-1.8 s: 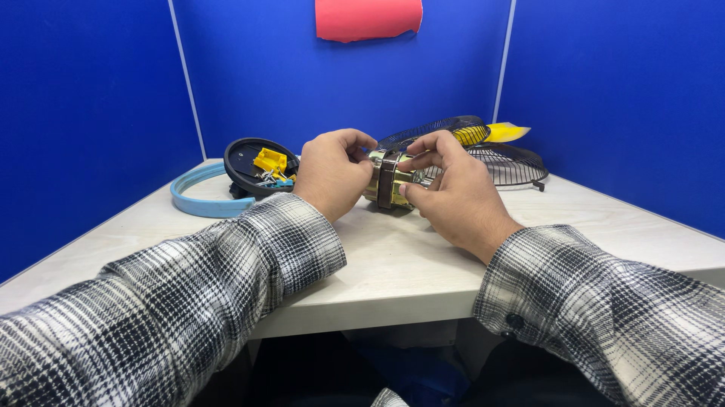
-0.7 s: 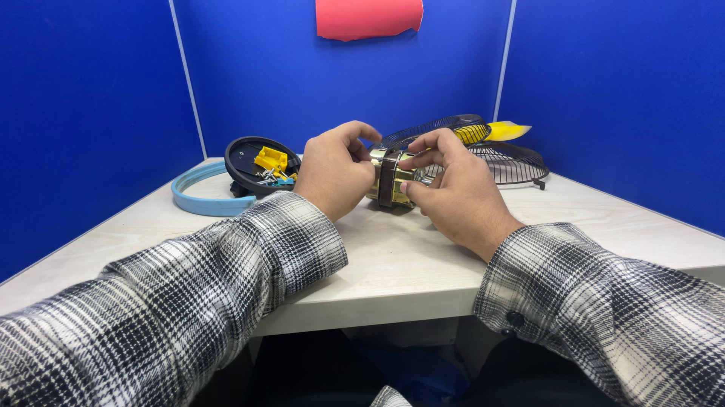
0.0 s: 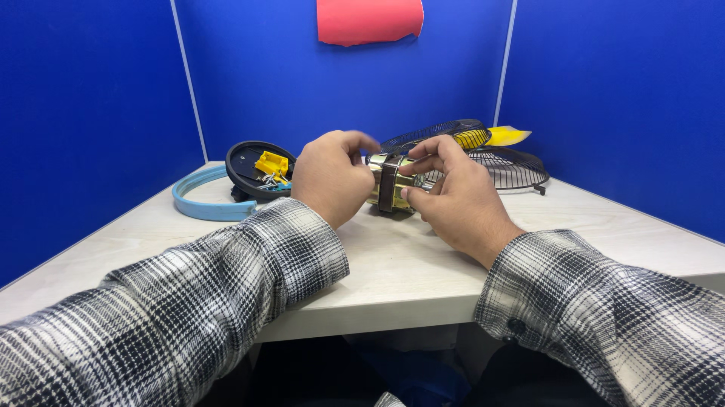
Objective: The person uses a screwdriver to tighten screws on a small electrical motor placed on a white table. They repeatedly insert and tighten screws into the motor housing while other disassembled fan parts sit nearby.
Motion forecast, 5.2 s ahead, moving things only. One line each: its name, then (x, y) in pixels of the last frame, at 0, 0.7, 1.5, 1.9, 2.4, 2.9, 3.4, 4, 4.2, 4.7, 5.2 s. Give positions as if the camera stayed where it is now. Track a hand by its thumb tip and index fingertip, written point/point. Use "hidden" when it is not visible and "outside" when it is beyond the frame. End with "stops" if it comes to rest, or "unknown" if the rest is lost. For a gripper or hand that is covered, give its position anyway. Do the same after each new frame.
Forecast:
brass-coloured fan motor: (390, 183) (394, 183) (394, 175) (368, 178) (368, 180) (367, 179) (368, 179) (368, 179) (367, 179) (360, 178) (358, 177)
red and black screwdriver: hidden hidden (436, 197) (432, 166) (435, 178) (439, 183) (440, 179) (440, 179) (440, 169) (429, 168) (423, 176)
left hand: (363, 168)/(374, 162) (376, 165)/(378, 146) (413, 193)/(367, 170) (380, 183)/(338, 154) (362, 167)/(344, 155) (344, 155)/(351, 159) (348, 155)/(354, 158) (347, 158)/(352, 160) (348, 158)/(353, 159) (338, 158)/(343, 159) (335, 156)/(341, 159)
right hand: (404, 195)/(415, 161) (418, 177)/(428, 151) (453, 207)/(458, 217) (460, 172)/(453, 164) (463, 173)/(455, 172) (467, 178)/(457, 178) (469, 176)/(461, 180) (471, 176)/(460, 169) (475, 149)/(477, 151) (476, 151)/(466, 152) (442, 171)/(447, 182)

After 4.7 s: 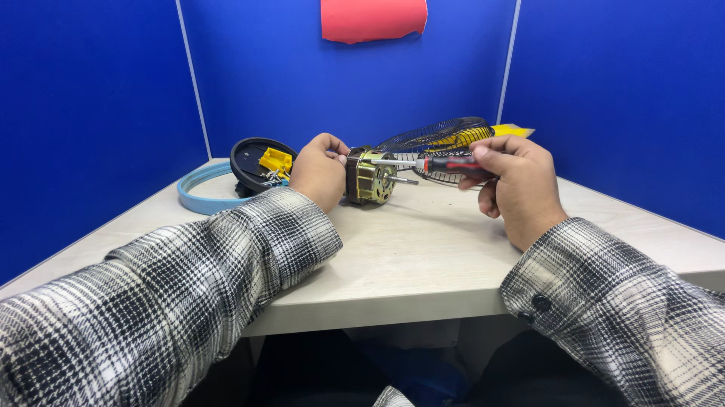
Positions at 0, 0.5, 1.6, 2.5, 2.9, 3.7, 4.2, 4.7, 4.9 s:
red and black screwdriver: (435, 166) (429, 174) (428, 164) (426, 174) (423, 190) (422, 183) (419, 176) (423, 174) (418, 181)
left hand: (344, 156)/(349, 157) (342, 154)/(347, 157) (339, 154)/(343, 157) (380, 191)/(358, 145) (378, 198)/(359, 145) (376, 196)/(356, 143) (372, 194)/(355, 144) stops
right hand: (483, 149)/(473, 150) (449, 169)/(454, 180) (448, 164)/(452, 156) (430, 185)/(434, 166) (429, 185)/(434, 207) (435, 190)/(436, 192) (431, 191)/(438, 177) (425, 177)/(435, 163) (426, 193)/(429, 178)

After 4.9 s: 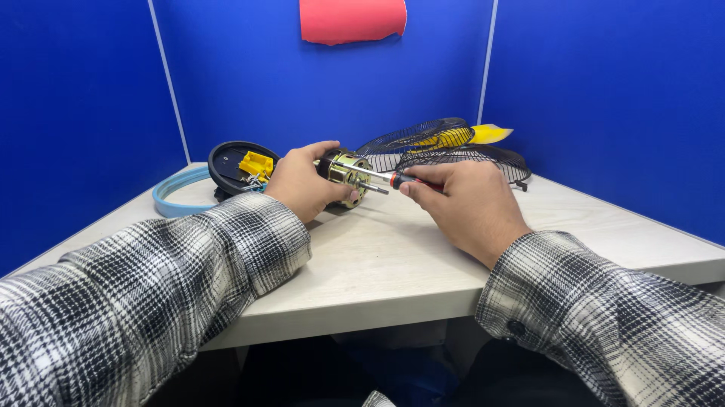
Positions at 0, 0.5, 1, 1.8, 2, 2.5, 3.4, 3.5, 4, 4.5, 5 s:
brass-coloured fan motor: (343, 176) (341, 175) (341, 175) (343, 177) (343, 178) (343, 179) (348, 176) (347, 177) (356, 183) stops
red and black screwdriver: (400, 180) (401, 191) (400, 182) (399, 180) (403, 176) (400, 185) (437, 185) (432, 193) (426, 200) stops
left hand: (355, 197)/(338, 147) (352, 200)/(341, 144) (355, 195)/(336, 146) (355, 193)/(329, 145) (358, 192)/(319, 154) (356, 193)/(320, 159) (368, 181)/(333, 156) (365, 172)/(333, 149) (377, 187)/(341, 134) (274, 140)/(275, 133) (249, 177)/(237, 182)
right hand: (407, 192)/(411, 177) (404, 186)/(403, 202) (405, 201)/(400, 169) (410, 198)/(410, 174) (413, 193)/(411, 167) (403, 205)/(405, 173) (451, 200)/(448, 191) (446, 202)/(444, 193) (441, 209)/(439, 201) (433, 209)/(438, 201) (426, 209)/(438, 207)

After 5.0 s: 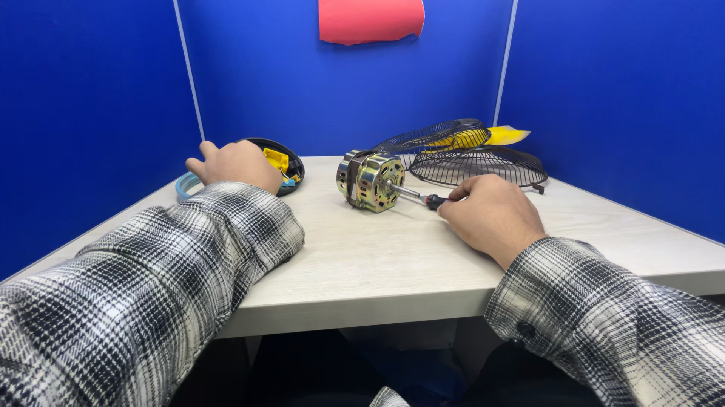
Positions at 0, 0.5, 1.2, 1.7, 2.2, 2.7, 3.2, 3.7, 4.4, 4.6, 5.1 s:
long silver screw: hidden (408, 133) (438, 171) stops
left hand: (264, 174)/(253, 178) (389, 134)/(396, 129) (427, 169)/(429, 162) stops
right hand: (441, 212)/(453, 210) (443, 157)/(452, 166) (437, 176)/(443, 182) (439, 172)/(442, 186) (437, 178)/(445, 177) (440, 178)/(442, 186) (446, 169)/(439, 183) (437, 177)/(444, 188) (441, 182)/(447, 181) (441, 177)/(442, 185) (438, 182)/(442, 181)

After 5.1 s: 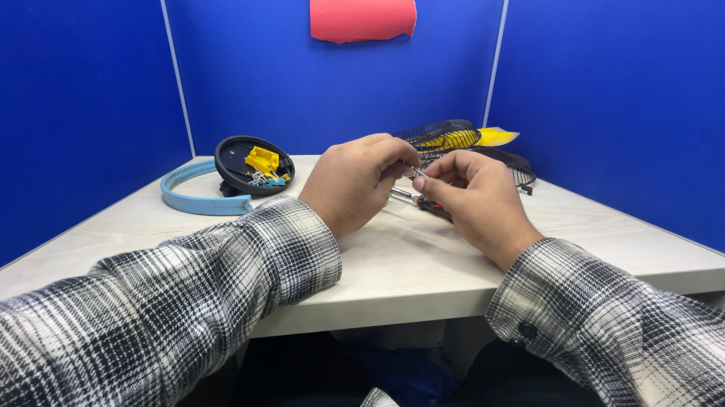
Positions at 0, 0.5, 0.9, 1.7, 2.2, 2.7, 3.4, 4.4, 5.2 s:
left hand: (406, 168)/(410, 161) (406, 168)/(410, 161) (407, 168)/(409, 162) (401, 165)/(405, 160) (401, 163)/(404, 158) (403, 168)/(405, 161) (407, 171)/(402, 165) (407, 165)/(395, 171) (405, 166)/(397, 177)

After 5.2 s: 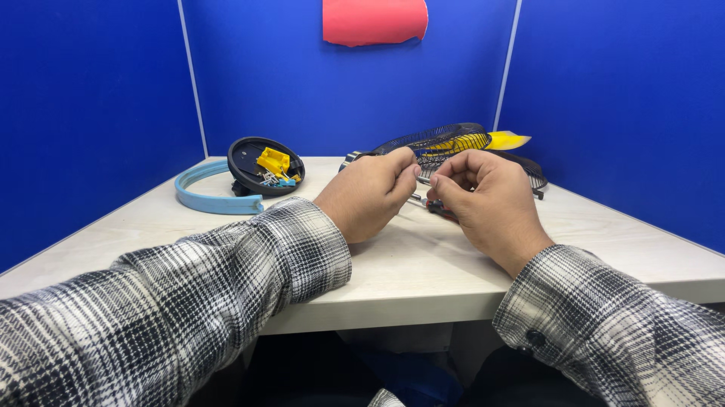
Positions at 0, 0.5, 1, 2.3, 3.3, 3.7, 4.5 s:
brass-coloured fan motor: (351, 161) (351, 161) (373, 183) (397, 195) stops
long silver screw: (424, 180) (423, 182) (406, 195) (424, 173) (417, 174) (417, 175) hidden
left hand: (416, 169)/(408, 180) (417, 170)/(407, 181) (341, 141)/(345, 152) (385, 173)/(393, 165) (385, 172)/(387, 169) (387, 174)/(390, 171) (390, 176)/(393, 170)
right hand: (434, 178)/(436, 182) (431, 183)/(429, 186) (423, 195)/(425, 196) (432, 175)/(431, 174) (421, 181)/(421, 178) (423, 182)/(423, 180) (417, 186)/(414, 184)

